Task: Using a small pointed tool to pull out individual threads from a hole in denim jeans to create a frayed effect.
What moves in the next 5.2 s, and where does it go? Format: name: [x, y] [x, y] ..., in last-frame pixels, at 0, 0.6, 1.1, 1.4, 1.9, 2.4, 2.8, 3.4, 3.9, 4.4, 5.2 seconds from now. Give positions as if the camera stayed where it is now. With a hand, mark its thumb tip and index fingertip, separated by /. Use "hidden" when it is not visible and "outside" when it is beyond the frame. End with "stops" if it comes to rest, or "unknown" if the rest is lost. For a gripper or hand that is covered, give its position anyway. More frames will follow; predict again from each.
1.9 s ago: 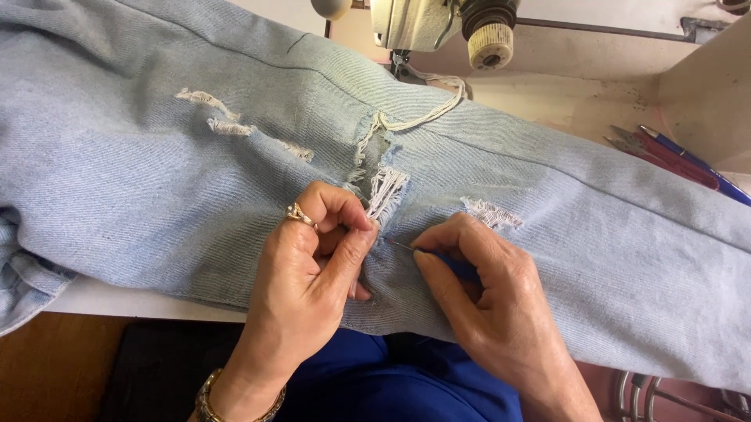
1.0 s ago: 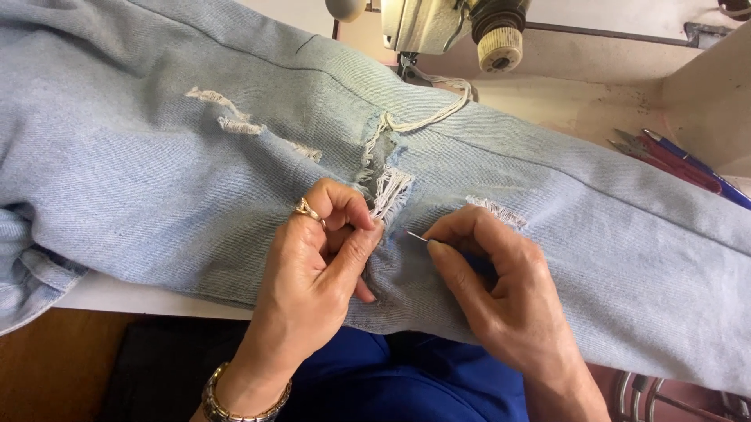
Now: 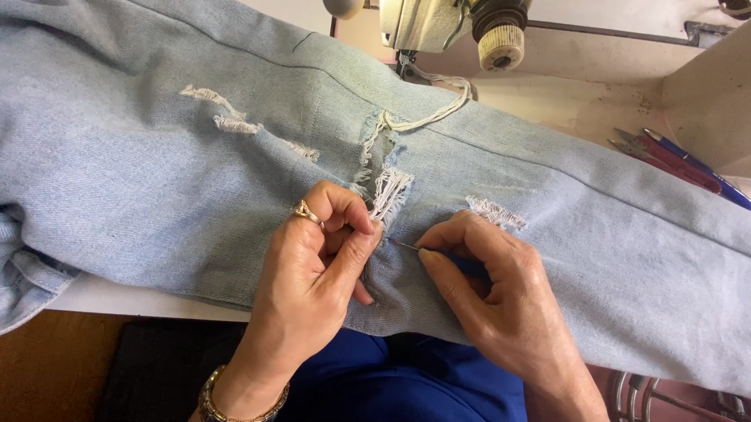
blue-handled seam ripper: [455, 260] [452, 258] [439, 295] [476, 253] [429, 248] [548, 230] [492, 269] [480, 262] [475, 261] [472, 258] [470, 254]
left hand: [376, 228]/[367, 234] [378, 231]/[368, 236] [375, 239]/[373, 248] [377, 233]/[373, 232] [378, 240]/[361, 236] [379, 235]/[366, 228] [410, 233]/[381, 211] [391, 223]/[371, 214] stops
right hand: [424, 256]/[422, 258] [418, 253]/[414, 256] [443, 287]/[429, 287] [449, 246]/[446, 249] [402, 246]/[416, 248] [510, 215]/[503, 226] [458, 258]/[452, 255] [445, 254]/[441, 254] [441, 252]/[439, 254] [440, 252]/[438, 252] [437, 249]/[436, 248]

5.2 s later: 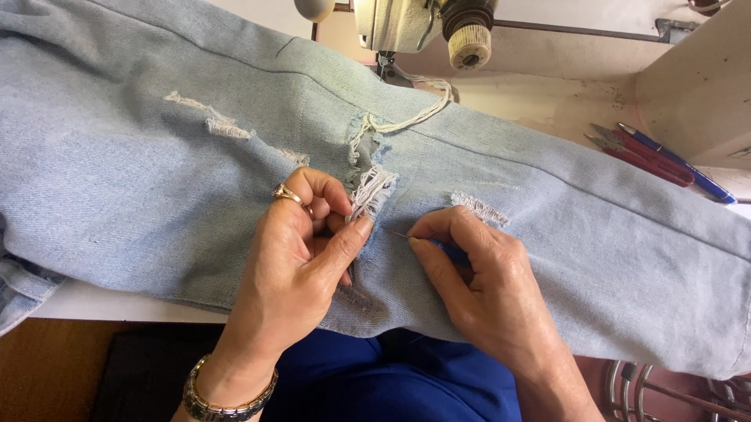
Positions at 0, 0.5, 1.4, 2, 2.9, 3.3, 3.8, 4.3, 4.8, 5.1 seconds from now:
left hand: [368, 221]/[346, 215] [370, 224]/[353, 218] [376, 227]/[354, 230] [353, 226]/[339, 225] [360, 226]/[334, 225] [361, 226]/[335, 227] [367, 237]/[350, 229] [369, 233]/[346, 243] [362, 235]/[333, 243] [363, 236]/[334, 243]
right hand: [416, 245]/[415, 245] [416, 247]/[415, 243] [410, 241]/[409, 242] [424, 242]/[420, 248] [415, 253]/[417, 262] [414, 251]/[417, 263] [411, 253]/[411, 259] [430, 267]/[419, 265] [416, 250]/[418, 261] [416, 250]/[415, 259]

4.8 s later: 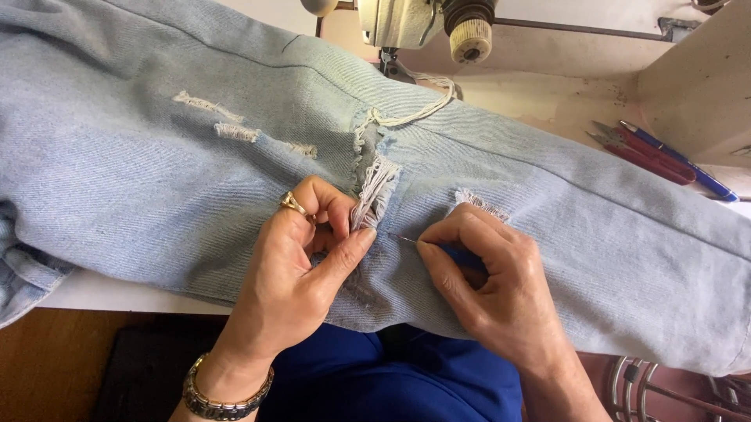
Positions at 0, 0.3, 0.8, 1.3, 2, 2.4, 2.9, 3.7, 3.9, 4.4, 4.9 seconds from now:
left hand: [369, 230]/[340, 238] [370, 230]/[341, 237] [370, 230]/[341, 237] [369, 230]/[341, 235] [382, 229]/[347, 230] [370, 220]/[334, 220] [378, 227]/[341, 220] [377, 227]/[340, 222] [376, 227]/[338, 222] [377, 229]/[340, 224] [382, 235]/[347, 222]

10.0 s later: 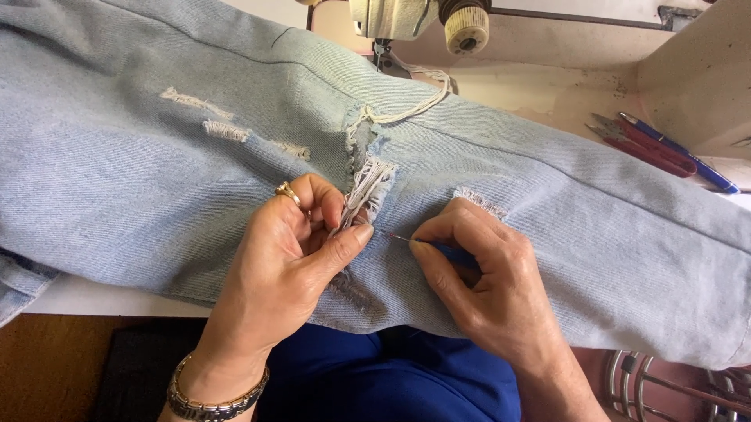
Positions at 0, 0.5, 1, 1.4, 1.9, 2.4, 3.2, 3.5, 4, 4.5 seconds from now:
blue-handled seam ripper: [447, 252] [448, 240] [557, 215] [475, 237] [479, 239] [473, 247] [469, 241] [466, 238] [445, 226] [461, 243]
left hand: [366, 229]/[335, 228] [368, 232]/[334, 232] [373, 232]/[341, 235] [372, 227]/[345, 223] [397, 210]/[366, 190] [387, 197]/[359, 198] [384, 198]/[355, 199] [393, 218]/[363, 199] [394, 224]/[370, 222] [378, 212]/[350, 210]
right hand: [415, 245]/[417, 252] [408, 246]/[421, 230] [510, 196]/[520, 209] [441, 229]/[443, 231] [453, 222]/[435, 230] [439, 234]/[438, 234] [435, 233]/[432, 231] [432, 232]/[431, 227] [421, 224]/[423, 226] [428, 232]/[433, 244]

